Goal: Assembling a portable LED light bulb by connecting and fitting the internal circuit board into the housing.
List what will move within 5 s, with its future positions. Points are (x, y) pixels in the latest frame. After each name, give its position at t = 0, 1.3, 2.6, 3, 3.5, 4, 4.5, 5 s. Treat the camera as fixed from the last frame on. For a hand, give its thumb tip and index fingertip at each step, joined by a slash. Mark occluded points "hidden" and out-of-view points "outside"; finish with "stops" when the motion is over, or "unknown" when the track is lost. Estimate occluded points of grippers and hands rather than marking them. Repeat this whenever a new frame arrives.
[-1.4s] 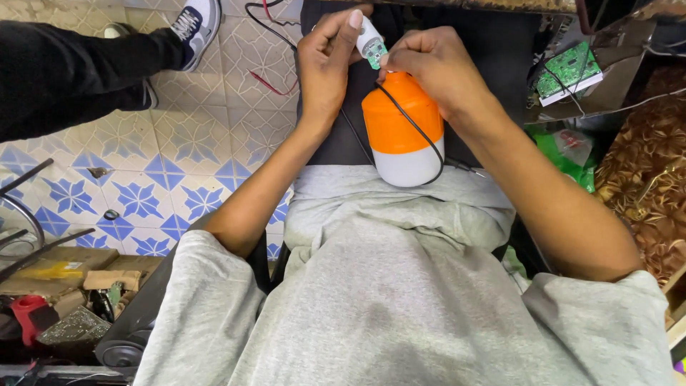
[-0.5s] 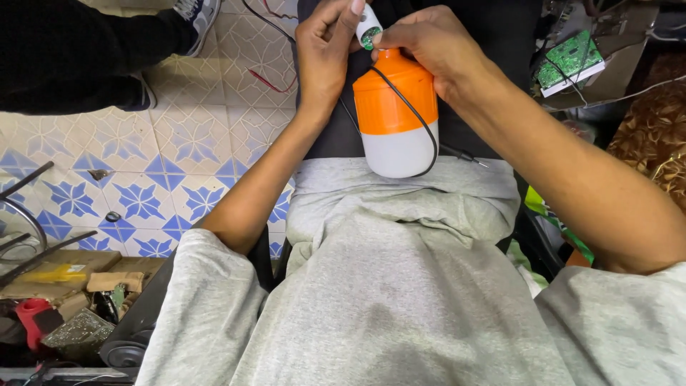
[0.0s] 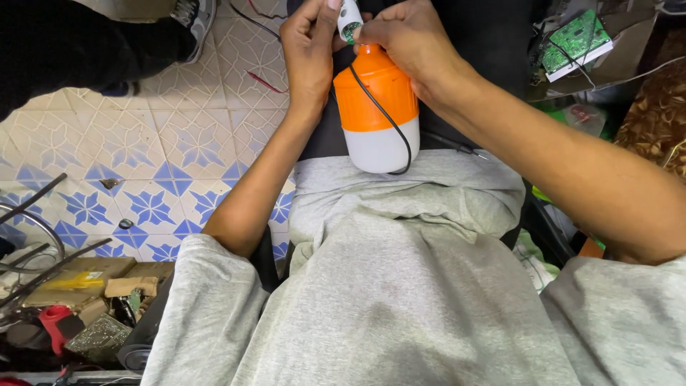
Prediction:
orange and white LED bulb: (377, 112) (382, 116) (383, 117) (385, 115) (382, 126) (387, 136) (389, 137) (384, 141)
small white plastic cap: (349, 19) (363, 30) (363, 34) (363, 33) (368, 34) (383, 46) (388, 50) (391, 54)
small green circuit board: (352, 33) (365, 39) (363, 41) (364, 40) (368, 54) hidden hidden hidden
left hand: outside/(347, 21) (359, 9)/(358, 23) (349, 8)/(322, 48) (349, 10)/(324, 49) (363, 16)/(365, 28) (376, 32)/(385, 22) (381, 38)/(394, 27) (389, 43)/(402, 34)
right hand: (355, 35)/(356, 47) (363, 40)/(366, 51) (363, 43)/(368, 48) (364, 41)/(369, 47) (372, 52)/(371, 59) (389, 68)/(384, 71) (404, 74)/(387, 74) (409, 87)/(394, 76)

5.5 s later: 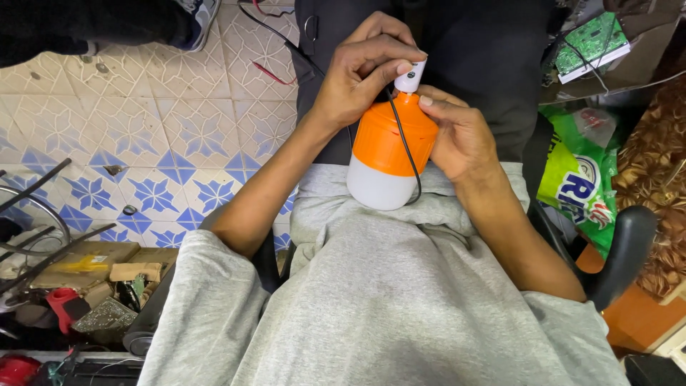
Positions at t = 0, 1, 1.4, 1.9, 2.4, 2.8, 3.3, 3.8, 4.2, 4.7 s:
orange and white LED bulb: (391, 153) (400, 148) (396, 154) (398, 165) (396, 169) (396, 169) (399, 173) (392, 166) stops
small white plastic cap: (409, 73) (415, 62) (417, 69) (419, 80) (419, 88) (419, 90) (427, 96) (416, 89) (411, 82) (406, 81)
left hand: (410, 64)/(425, 57) (399, 84)/(423, 33) (405, 87)/(427, 45) (404, 102)/(434, 26) (406, 107)/(436, 49) (404, 107)/(435, 51) (414, 111)/(437, 49) (406, 103)/(425, 62) (401, 90)/(411, 59) (397, 75)/(426, 50)
right hand: (420, 103)/(405, 91) (425, 86)/(415, 89) (424, 90)/(431, 100) (428, 100)/(434, 44) (426, 107)/(423, 63) (429, 110)/(423, 69) (436, 110)/(430, 72) (424, 113)/(416, 99) (411, 112)/(390, 96) (406, 107)/(385, 98)

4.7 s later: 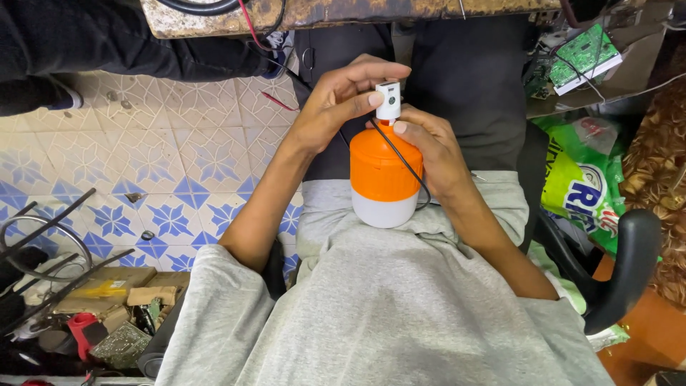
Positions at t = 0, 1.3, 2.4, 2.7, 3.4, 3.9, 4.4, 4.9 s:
orange and white LED bulb: (386, 176) (394, 194) (391, 192) (386, 201) (393, 199) (387, 199) (388, 203) (393, 200)
small white plastic cap: (388, 101) (373, 126) (376, 126) (381, 144) (300, 89) (348, 105) (350, 115) (366, 111)
small green circuit board: hidden hidden hidden hidden (383, 139) (365, 147) (366, 153) (380, 131)
left hand: (379, 97)/(404, 73) (378, 98)/(374, 105) (411, 130)/(385, 117) (391, 129)/(382, 133) (281, 41)/(307, 71) (351, 61)/(362, 100) (352, 69)/(364, 109) (359, 69)/(376, 102)
right hand: (393, 124)/(374, 117) (382, 140)/(380, 148) (387, 133)/(386, 139) (371, 145)/(377, 152) (393, 143)/(387, 150) (373, 150)/(369, 154) (372, 158)/(374, 167) (386, 134)/(388, 149)

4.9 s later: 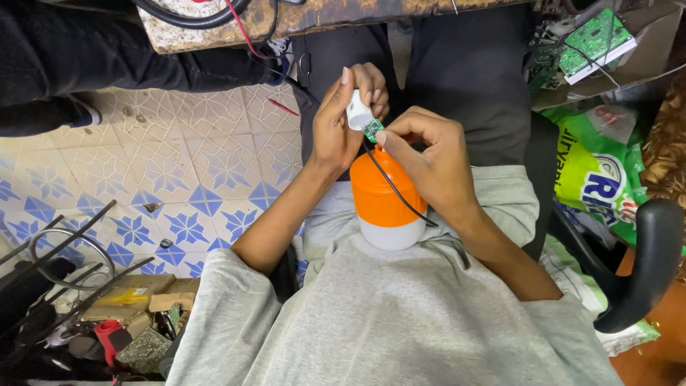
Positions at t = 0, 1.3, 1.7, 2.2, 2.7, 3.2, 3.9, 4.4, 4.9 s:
orange and white LED bulb: (389, 198) (377, 200) (378, 199) (386, 194) (395, 197) (400, 195) (404, 199) (404, 202) (405, 209)
small white plastic cap: (358, 112) (368, 119) (369, 120) (375, 120) (379, 124) (379, 125) (378, 128) (380, 131) (386, 138)
small green circuit board: (373, 131) (371, 133) (373, 134) (378, 130) (387, 130) (383, 128) (381, 131) (383, 134) (388, 144)
left hand: (349, 70)/(368, 102) (377, 90)/(392, 80) (379, 91)/(392, 79) (379, 86)/(395, 80) (382, 91)/(398, 90) (379, 91)/(392, 93) (380, 97)/(394, 99) (382, 100)/(397, 101) (392, 103)/(406, 106)
right hand: (379, 133)/(383, 148) (376, 130)/(388, 146) (382, 133)/(380, 143) (386, 125)/(386, 140) (392, 124)/(398, 138) (416, 134)/(398, 128) (422, 134)/(391, 133) (421, 140)/(393, 138) (420, 156)/(397, 145)

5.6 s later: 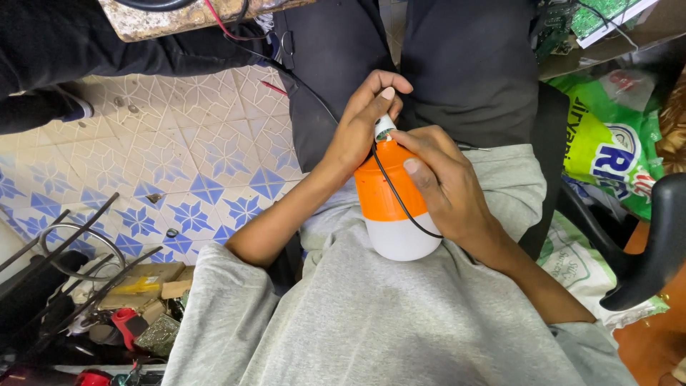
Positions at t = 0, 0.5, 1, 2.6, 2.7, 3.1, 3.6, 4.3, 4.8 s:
orange and white LED bulb: (399, 202) (399, 202) (396, 201) (386, 199) (388, 200) (386, 205) (384, 211) (376, 215) (369, 218)
small white plastic cap: (384, 127) (387, 127) (379, 122) (376, 124) (377, 125) (379, 131) (378, 142) (376, 148) (372, 156)
green-handled screwdriver: hidden hidden hidden hidden hidden (483, 111) (441, 148) (448, 185) (440, 218)
left hand: (392, 90)/(409, 92) (390, 90)/(415, 87) (365, 73)/(412, 80) (388, 84)/(409, 99) (390, 85)/(410, 100) (393, 90)/(414, 104) (387, 96)/(416, 102) (381, 98)/(414, 123) (380, 109)/(417, 126)

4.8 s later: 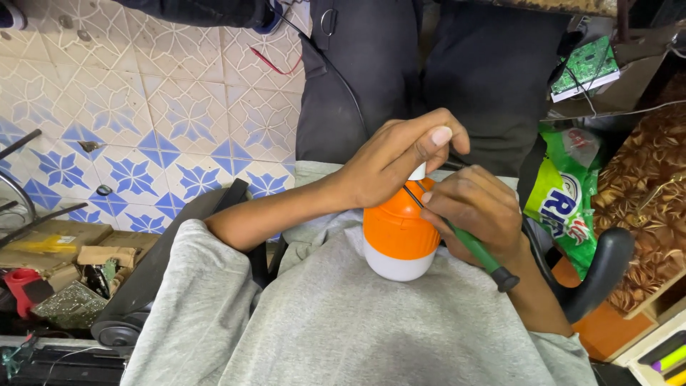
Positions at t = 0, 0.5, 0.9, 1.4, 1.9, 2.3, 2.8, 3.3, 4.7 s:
green-handled screwdriver: (468, 242) (459, 261) (459, 257) (465, 224) (460, 237) (462, 252) (463, 244) (483, 221) (461, 269)
left hand: (442, 128)/(466, 151) (437, 140)/(489, 116) (439, 133)/(483, 94) (431, 118)/(457, 86) (430, 120)/(461, 87) (435, 125)/(479, 93) (437, 123)/(474, 91) (432, 124)/(461, 95) (431, 155)/(476, 86)
right hand: (422, 210)/(423, 206) (423, 219)/(418, 210) (421, 211)/(419, 202) (421, 196)/(416, 191) (417, 200)/(412, 193) (420, 211)/(417, 203) (422, 205)/(418, 196) (440, 193)/(434, 185) (429, 211)/(427, 206)

